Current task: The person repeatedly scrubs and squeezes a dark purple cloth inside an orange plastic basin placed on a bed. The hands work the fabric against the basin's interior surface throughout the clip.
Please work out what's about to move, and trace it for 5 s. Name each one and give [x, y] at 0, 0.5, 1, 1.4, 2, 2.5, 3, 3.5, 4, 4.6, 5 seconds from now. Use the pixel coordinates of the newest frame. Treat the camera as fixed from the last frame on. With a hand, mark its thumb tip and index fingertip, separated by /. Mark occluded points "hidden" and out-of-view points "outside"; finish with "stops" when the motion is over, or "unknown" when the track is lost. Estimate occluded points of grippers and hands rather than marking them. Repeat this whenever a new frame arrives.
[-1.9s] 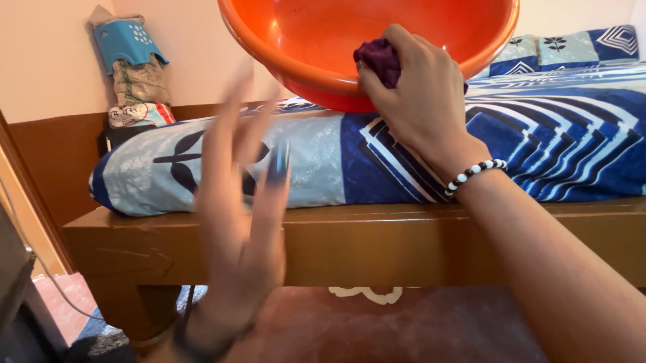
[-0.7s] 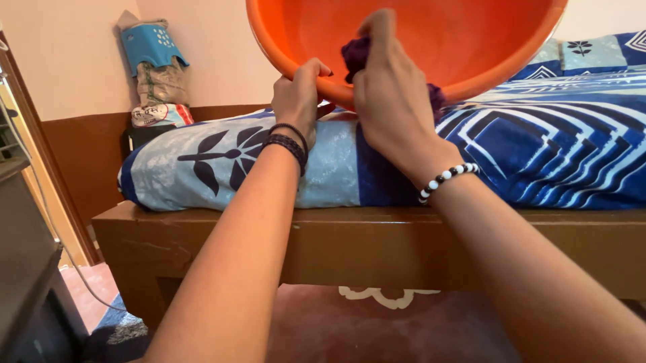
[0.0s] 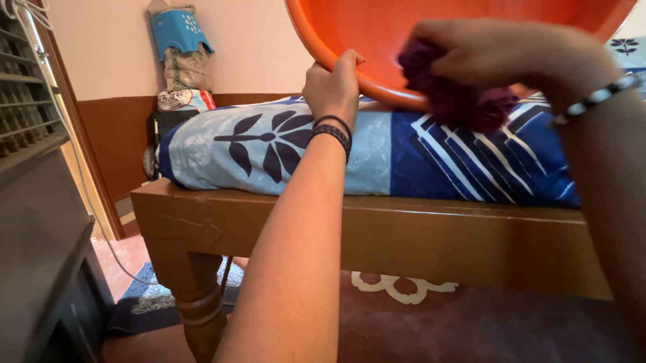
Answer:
orange plastic basin: [459, 15] [439, 38] [445, 35] [446, 45] [451, 31] [446, 34] [468, 20] [477, 19] [481, 22] [473, 20] [467, 18]
dark purple cloth: [454, 91] [443, 77] [405, 73] [460, 76] [421, 72] [460, 66] [433, 52] hidden hidden [388, 56] [455, 76]
left hand: [355, 53]/[350, 61] [356, 48]/[349, 57] [354, 50]/[347, 60] [357, 48]/[350, 57] [355, 49]/[350, 61] [355, 34]/[355, 61] [401, 42]/[373, 82] [371, 27]/[376, 62] [363, 25]/[365, 40] [357, 27]/[366, 53] [362, 29]/[362, 48]
right hand: [436, 64]/[418, 53] [451, 57]/[442, 53] [404, 75]/[399, 78] [472, 73]/[468, 63] [416, 76]/[413, 84] [439, 105]/[459, 88] [408, 81]/[435, 64] [375, 63]/[392, 40] [361, 58]/[381, 30] [390, 51]/[386, 56] [469, 69]/[456, 63]

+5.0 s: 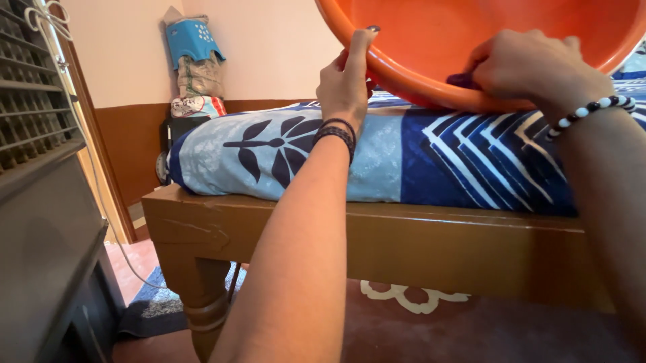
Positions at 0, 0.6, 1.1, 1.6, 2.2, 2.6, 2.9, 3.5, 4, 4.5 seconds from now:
orange plastic basin: [479, 20] [481, 22] [475, 22] [476, 23] [474, 25] [470, 27] [474, 27] [469, 29] [472, 29] [486, 33]
dark purple cloth: [466, 80] [433, 61] [447, 62] [455, 59] [444, 61] [482, 64] [459, 61] [469, 59] [468, 51] [445, 49]
left hand: [372, 33]/[371, 52] [371, 35]/[366, 51] [369, 35]/[367, 53] [370, 35]/[367, 53] [371, 34]/[371, 57] [372, 35]/[373, 59] [372, 34]/[370, 59] [369, 32]/[361, 61] [370, 29]/[363, 63] [403, 38]/[381, 76]
right hand: [481, 72]/[468, 67] [426, 56]/[420, 57] [430, 65]/[428, 71] [440, 63]/[431, 53] [427, 64]/[428, 74] [467, 72]/[460, 75] [440, 68]/[434, 67] [458, 110]/[450, 71] [452, 106]/[452, 67] [425, 96]/[435, 66]

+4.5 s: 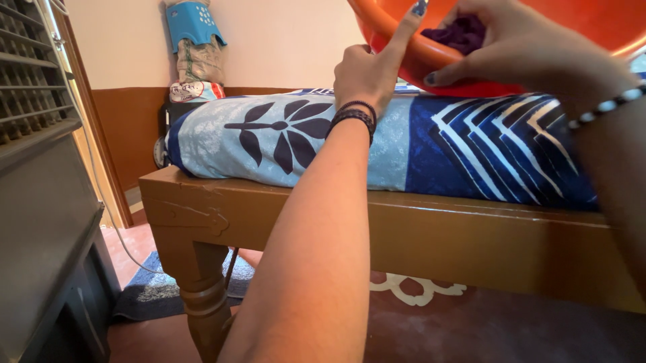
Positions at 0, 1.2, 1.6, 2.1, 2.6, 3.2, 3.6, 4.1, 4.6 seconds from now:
orange plastic basin: [505, 18] [526, 20] [519, 19] [495, 18] [484, 17] [477, 17] [478, 21] [481, 20] [484, 16]
dark purple cloth: [461, 34] [441, 4] [429, 1] [441, 13] [453, 26] [489, 17] [432, 17] [430, 19] [469, 38]
left hand: [418, 21]/[391, 63] [392, 6]/[391, 51] [383, 12]/[389, 40] [389, 18]/[383, 63] [389, 16]/[386, 67] [385, 16]/[390, 61] [382, 14]/[383, 70] stops
right hand: [438, 83]/[449, 52] [402, 5]/outside outside [405, 22]/[405, 13] outside/[432, 25] [457, 29]/[468, 38] outside/[421, 7] [413, 9]/[425, 24] [437, 20]/[453, 40]

